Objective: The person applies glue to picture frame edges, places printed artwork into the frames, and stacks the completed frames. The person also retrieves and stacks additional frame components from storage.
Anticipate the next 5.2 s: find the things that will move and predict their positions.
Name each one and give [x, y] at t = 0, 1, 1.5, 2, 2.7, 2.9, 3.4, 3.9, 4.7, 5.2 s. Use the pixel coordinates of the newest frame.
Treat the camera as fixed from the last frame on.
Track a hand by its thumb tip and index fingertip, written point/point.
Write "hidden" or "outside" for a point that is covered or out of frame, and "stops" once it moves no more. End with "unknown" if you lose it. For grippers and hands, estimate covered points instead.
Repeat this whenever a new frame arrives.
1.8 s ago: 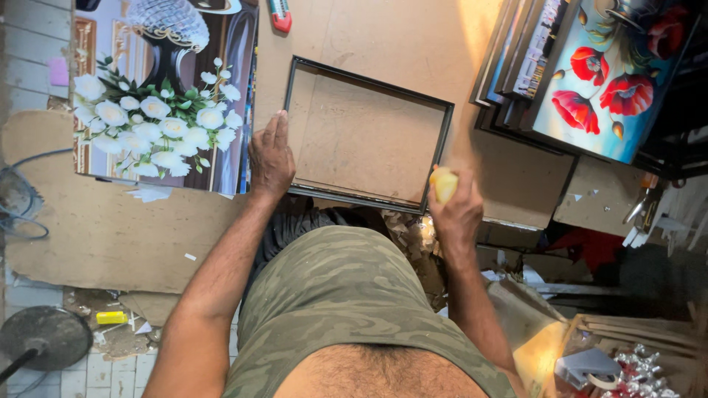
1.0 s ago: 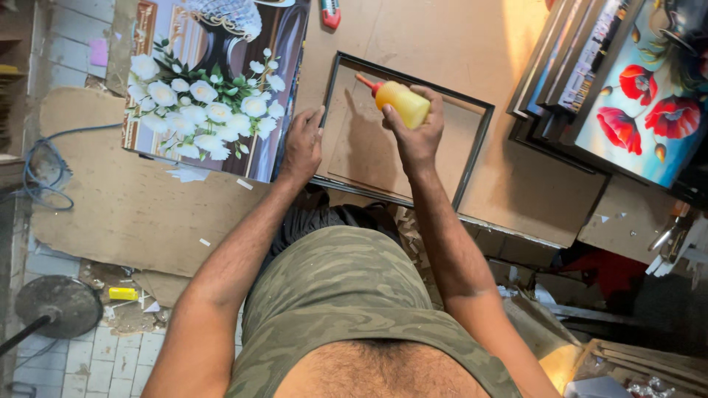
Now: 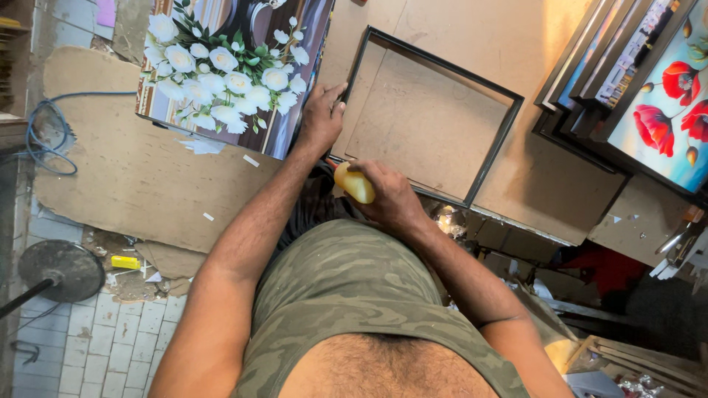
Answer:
yellow glue bottle with red nozzle: [354, 182] [525, 219] [525, 169] [517, 174] [527, 180] stops
white roses print: [230, 57] [230, 57] [230, 57] [231, 33] [248, 45] [249, 45] [275, 21] [372, 76] [419, 117] [417, 111]
left hand: [346, 102]/[348, 78] [330, 109]/[326, 93] [255, 180]/[245, 168] [176, 125]/[156, 110] [162, 117]/[144, 93] [158, 110]/[138, 91] [161, 133]/[185, 109] [349, 158]/[349, 140] [332, 147]/[332, 121] [343, 132]/[329, 100]
right hand: [348, 193]/[353, 166] [540, 236]/[552, 224] [520, 180]/[545, 162] [509, 181]/[530, 176] [269, 155]/[288, 136] [278, 150]/[300, 137] [354, 137]/[361, 110] [437, 186]/[452, 149] [476, 175]/[494, 151] [467, 174]/[480, 161]

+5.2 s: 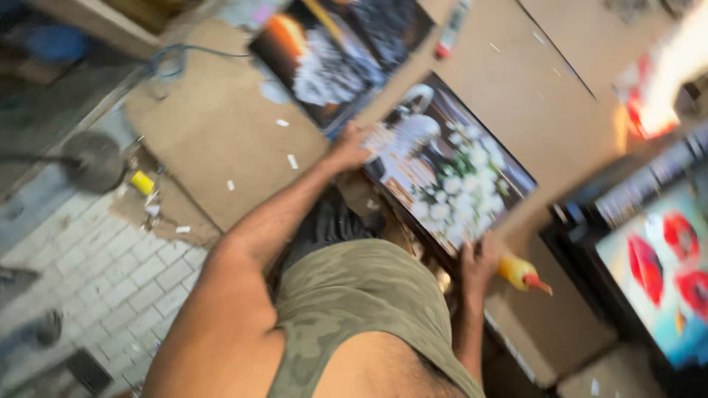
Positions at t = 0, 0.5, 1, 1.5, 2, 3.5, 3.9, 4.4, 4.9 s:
black picture frame: [448, 166] [418, 146] [416, 148] [445, 167] [447, 167] [636, 192] outside stops
white roses print: [448, 166] [419, 145] [419, 147] [446, 167] [446, 167] [637, 192] outside stops
left hand: [382, 146]/[384, 117] [357, 149]/[365, 127] [352, 147]/[356, 134] [365, 142]/[365, 133] [433, 124]/[445, 91] [483, 153]/[497, 130] [619, 187]/[628, 173] [603, 182]/[590, 156] [488, 157]/[479, 148]

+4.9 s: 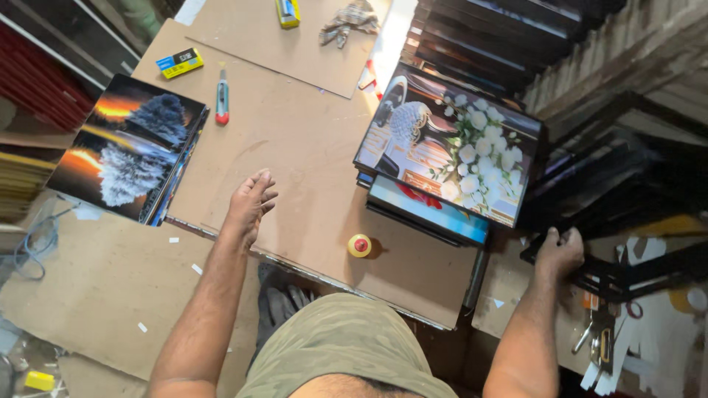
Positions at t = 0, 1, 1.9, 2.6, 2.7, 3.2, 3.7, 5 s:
yellow glue bottle with red nozzle: [360, 245] [360, 245] [360, 245] [336, 238] [312, 229] [243, 144] [227, 130] [316, 165]
black picture frame: [619, 193] [337, 174] [266, 194] [251, 191] [251, 187] [265, 194] [267, 192] [270, 198]
left hand: [267, 176]/[270, 174] [229, 180]/[257, 170] [207, 205]/[189, 178] [199, 212]/[189, 194] [200, 200]/[192, 180] [207, 190]/[213, 164] [211, 196]/[216, 166] [206, 195]/[210, 164]
right hand: [555, 225]/[566, 229] [256, 249]/[278, 242] [342, 261]/[376, 260] [324, 248]/[347, 237] [307, 239]/[325, 227] [242, 145]/[265, 137] [223, 135]/[241, 123] [312, 163]/[325, 157]

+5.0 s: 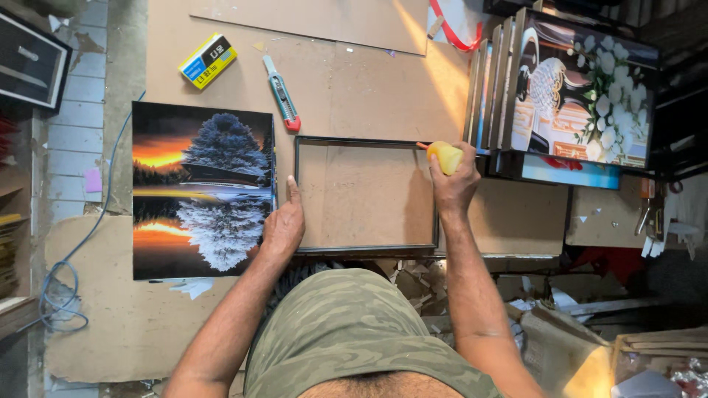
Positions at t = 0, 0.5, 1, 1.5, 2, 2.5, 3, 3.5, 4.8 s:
yellow glue bottle with red nozzle: [445, 157] [453, 205] [455, 248] [350, 159] [332, 197] [338, 250] [469, 250] [509, 261] [496, 227]
black picture frame: [365, 195] [361, 201] [368, 200] [379, 195] [382, 193] [379, 190] [371, 193] [370, 193] [382, 192]
left hand: [292, 213]/[282, 177] [291, 213]/[281, 176] [304, 211]/[295, 180] [305, 205]/[303, 179] [303, 205]/[305, 176] [305, 205]/[301, 177] [308, 205]/[302, 177] [304, 210]/[289, 193] [162, 265]/[133, 248]
right hand: [432, 154]/[454, 145] [441, 210]/[461, 196] [440, 246]/[463, 237] [339, 164]/[359, 147] [325, 206]/[333, 181] [335, 262]/[337, 237] [462, 256]/[473, 237] [525, 265]/[528, 252] [264, 280]/[272, 259]

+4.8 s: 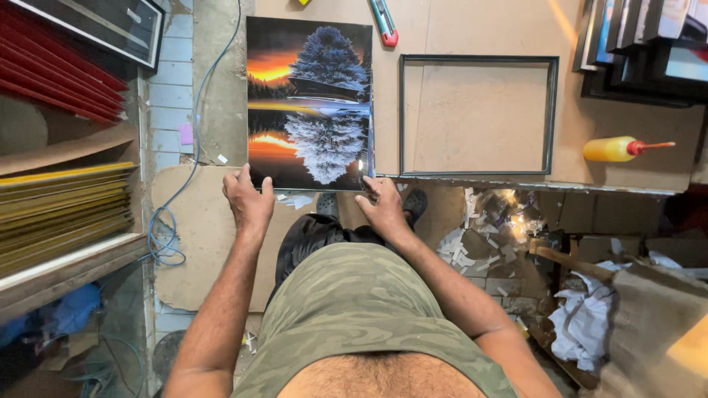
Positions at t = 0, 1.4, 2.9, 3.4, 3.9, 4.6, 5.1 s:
black picture frame: [477, 115] [477, 115] [471, 119] [482, 106] [479, 110] outside outside
snowy tree sunset print: [309, 105] [422, 87] [478, 118] [488, 106] [483, 109] outside outside
left hand: [269, 180]/[246, 163] [376, 157]/[373, 114] [404, 164]/[395, 147] [429, 193]/[422, 192] [403, 152]/[392, 135] [586, 127]/[581, 88] [673, 69]/[658, 30]
right hand: [362, 197]/[368, 178] [501, 156]/[519, 132] [545, 165]/[555, 151] [561, 142]/[593, 125] [485, 199]/[488, 184] outside outside

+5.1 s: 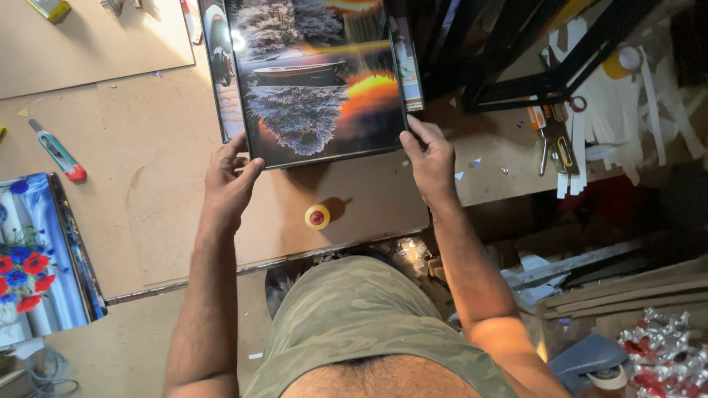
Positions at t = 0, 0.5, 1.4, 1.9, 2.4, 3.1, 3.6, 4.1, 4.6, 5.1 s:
yellow glue bottle with red nozzle: [317, 217] [317, 217] [317, 217] [317, 217] [317, 217] [317, 217] [301, 229] [171, 228] [91, 198] [76, 198]
black picture frame: hidden hidden [589, 13] [598, 137] [106, 175] [171, 223] [165, 222] [163, 223] [145, 223] [150, 223]
left hand: [261, 162]/[241, 131] [192, 67]/[236, 71] [171, 199]/[190, 188] [216, 206]/[238, 197] [31, 239]/[46, 211] [110, 249]/[95, 239] [109, 243]/[91, 228] [113, 248]/[96, 229] [104, 248]/[84, 229] [104, 248]/[87, 230]
right hand: [404, 135]/[408, 116] [437, 55]/[405, 65] [499, 48]/[513, 37] [544, 182]/[555, 167] [213, 305]/[235, 253] [294, 228]/[323, 219] [282, 228]/[303, 211] [157, 239]/[170, 212] [80, 206]/[86, 183] [69, 205]/[70, 183]

